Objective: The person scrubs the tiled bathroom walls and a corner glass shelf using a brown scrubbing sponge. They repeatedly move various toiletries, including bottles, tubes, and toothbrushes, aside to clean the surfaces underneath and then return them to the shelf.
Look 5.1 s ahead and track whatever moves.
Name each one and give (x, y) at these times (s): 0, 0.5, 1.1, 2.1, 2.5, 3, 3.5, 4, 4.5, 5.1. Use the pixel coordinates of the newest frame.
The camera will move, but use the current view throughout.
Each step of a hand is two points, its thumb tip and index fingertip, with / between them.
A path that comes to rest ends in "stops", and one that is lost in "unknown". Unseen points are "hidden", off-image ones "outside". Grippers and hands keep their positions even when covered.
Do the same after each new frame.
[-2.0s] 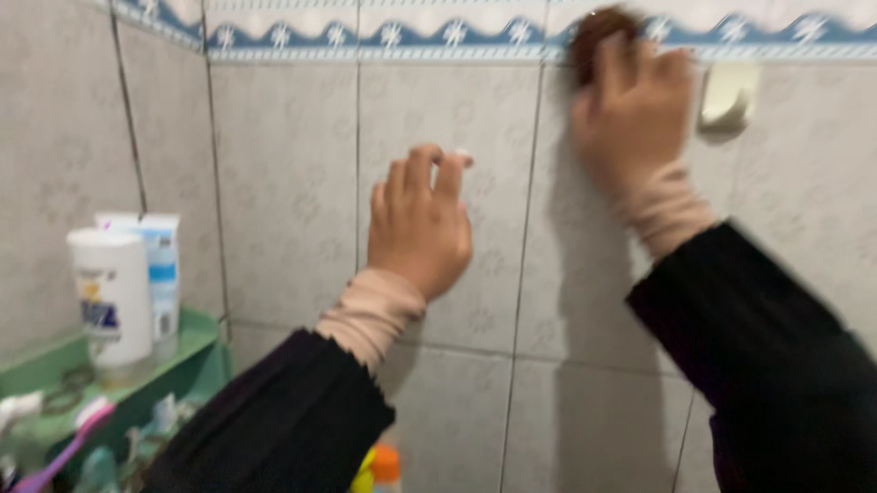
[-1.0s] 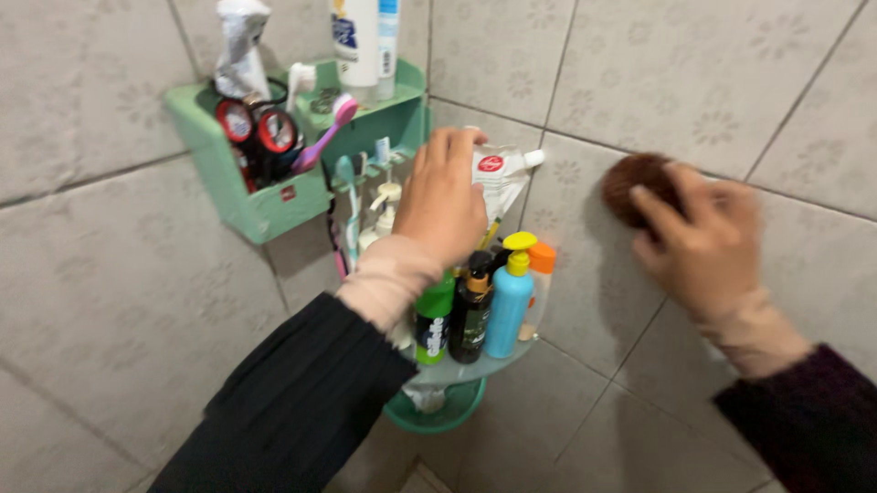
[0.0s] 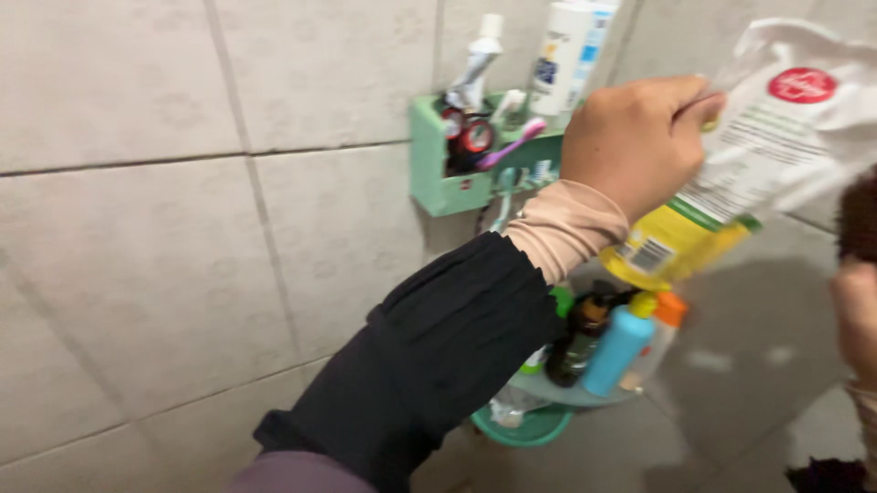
brown scrubbing brush: (862, 219) (821, 240) (823, 272) outside outside outside outside outside outside (385, 330)
white and yellow refill pouch: (747, 157) (663, 209) (620, 167) outside outside outside outside stops
left hand: (709, 106)/(704, 112) (630, 142)/(615, 145) (598, 136)/(593, 139) unknown
right hand: (830, 271)/(850, 241) (798, 285)/(821, 238) (804, 302)/(837, 272) unknown

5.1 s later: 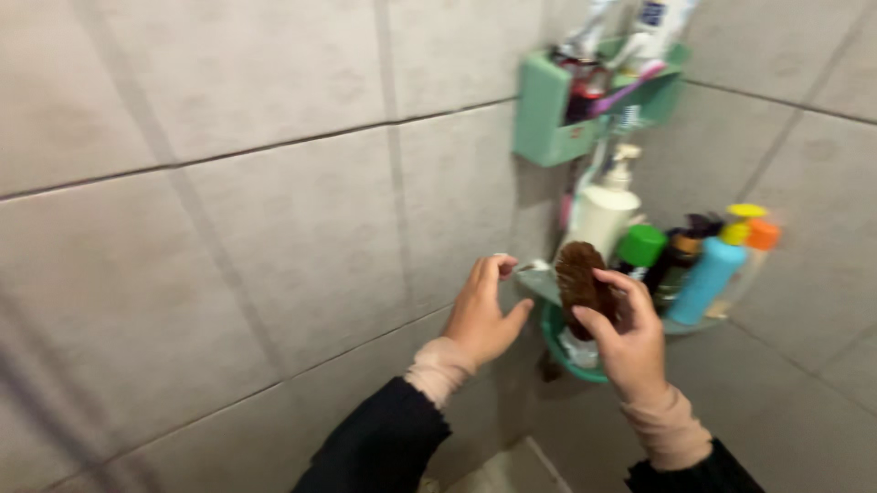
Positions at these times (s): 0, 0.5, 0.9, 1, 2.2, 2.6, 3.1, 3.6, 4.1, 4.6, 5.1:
brown scrubbing brush: (584, 288) (708, 299) (691, 300) (695, 301) outside outside outside outside outside outside outside
white pump bottle: (603, 214) (605, 220) (599, 232) (602, 239) outside outside outside outside outside outside outside
left hand: (525, 302)/(509, 262) (625, 245)/(590, 200) (621, 251)/(584, 209) (622, 256)/(586, 212) unknown
right hand: (578, 311)/(596, 274) (705, 315)/(721, 289) (690, 322)/(712, 292) (691, 323)/(715, 293) outside outside outside outside outside outside outside

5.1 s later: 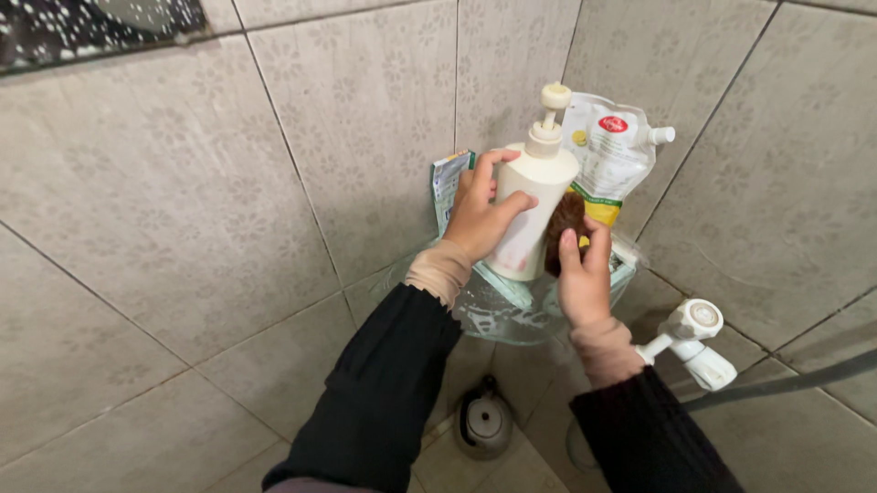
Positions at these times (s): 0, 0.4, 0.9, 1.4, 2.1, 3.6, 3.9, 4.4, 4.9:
brown scrubbing brush: (566, 231) (567, 229) (570, 207) (577, 159) (583, 168) (671, 197) (638, 200) (576, 224) (550, 279)
white pump bottle: (532, 203) (533, 205) (524, 209) (526, 223) (530, 229) (615, 218) (589, 221) (535, 220) (538, 203)
left hand: (530, 203)/(508, 161) (564, 168)/(546, 139) (534, 177)/(521, 150) (534, 182)/(523, 158) (538, 185)/(519, 161) (649, 220)/(622, 147) (623, 224)/(597, 162) (563, 219)/(534, 160) (568, 204)/(528, 160)
right hand: (564, 235)/(578, 217) (564, 230)/(582, 218) (573, 200)/(584, 186) (564, 158)/(572, 137) (590, 166)/(594, 146) (674, 201)/(688, 172) (633, 207)/(646, 176) (575, 227)/(586, 207) (529, 289)/(560, 261)

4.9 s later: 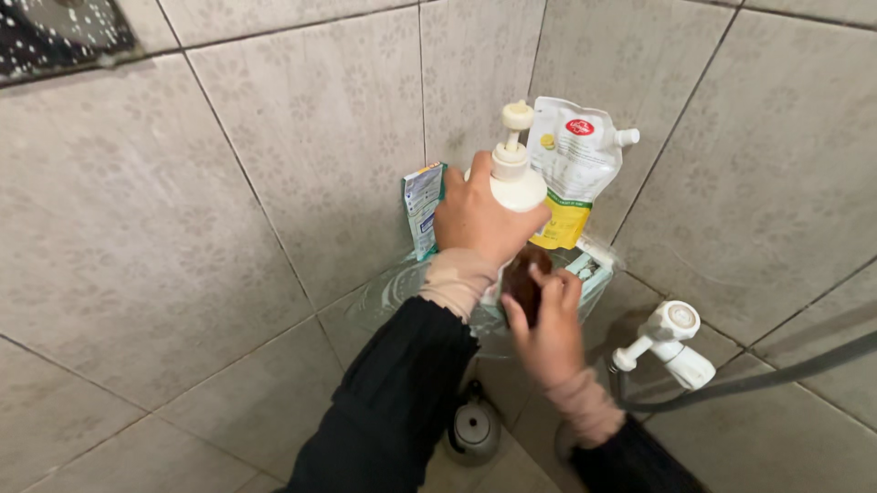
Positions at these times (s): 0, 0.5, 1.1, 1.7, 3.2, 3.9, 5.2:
brown scrubbing brush: (526, 283) (569, 284) (553, 283) (546, 284) hidden hidden hidden
white pump bottle: (510, 205) (548, 187) (547, 164) (502, 204) hidden hidden hidden
left hand: (541, 206)/(497, 161) (577, 192)/(521, 128) (582, 161)/(518, 85) (530, 203)/(489, 154) unknown
right hand: (505, 295)/(536, 265) (585, 275)/(570, 259) (584, 256)/(541, 250) (540, 308)/(538, 277) unknown

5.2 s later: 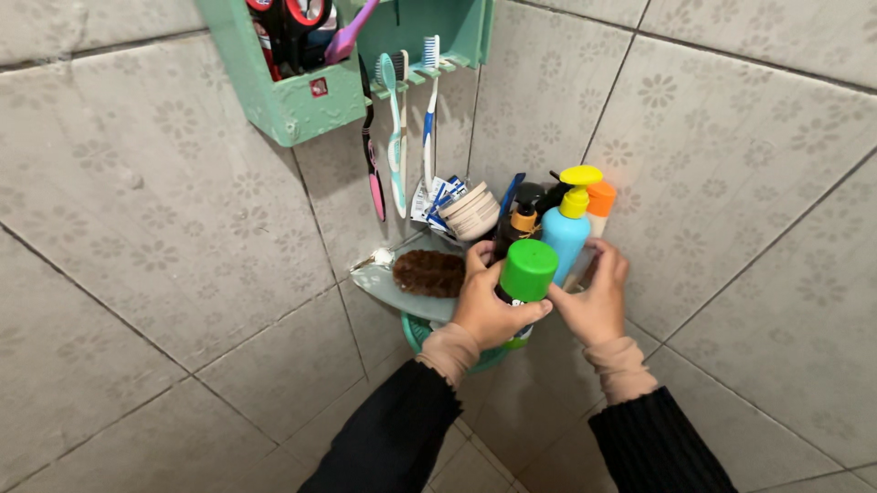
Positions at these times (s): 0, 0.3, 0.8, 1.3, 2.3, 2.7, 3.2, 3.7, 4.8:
green-capped shaving foam can: (523, 290) (507, 292) (534, 290) (563, 287) (530, 295) (483, 323) outside hidden hidden
blue bottle with yellow pump: (565, 236) (560, 240) (592, 256) (624, 251) (587, 251) (561, 268) outside hidden hidden
dark bottle with black pump: (517, 233) (512, 234) (540, 232) (569, 223) (535, 225) (497, 239) outside hidden hidden
white bottle with orange cap: (598, 219) (590, 219) (586, 210) (615, 210) (571, 207) (544, 213) outside hidden hidden
left hand: (544, 309)/(531, 263) (524, 310)/(518, 265) (551, 318)/(550, 261) (581, 304)/(576, 252) (552, 311)/(539, 256) (507, 348)/(488, 261) outside unknown
right hand: (546, 283)/(591, 238) (532, 281)/(585, 237) (544, 287)/(610, 232) (574, 271)/(617, 229) (548, 281)/(578, 229) (511, 305)/(548, 243) outside unknown

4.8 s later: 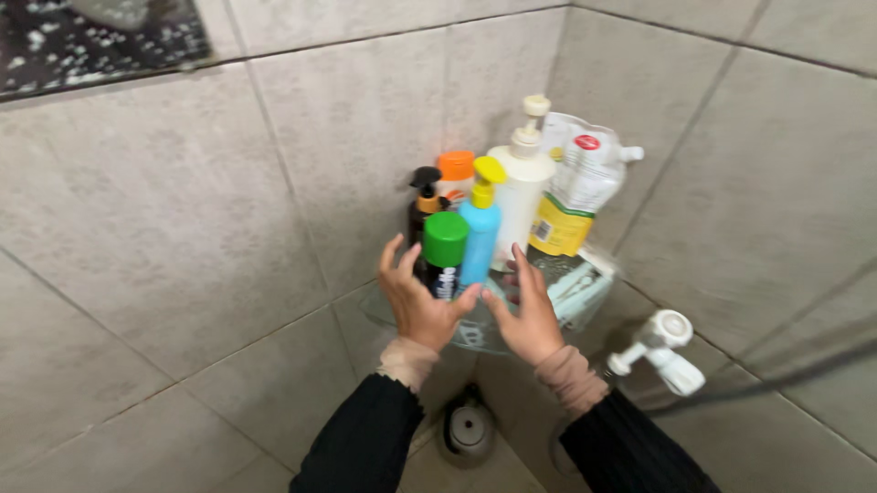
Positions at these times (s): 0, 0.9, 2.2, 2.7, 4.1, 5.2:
round cream jar: hidden hidden hidden outside (570, 251) hidden

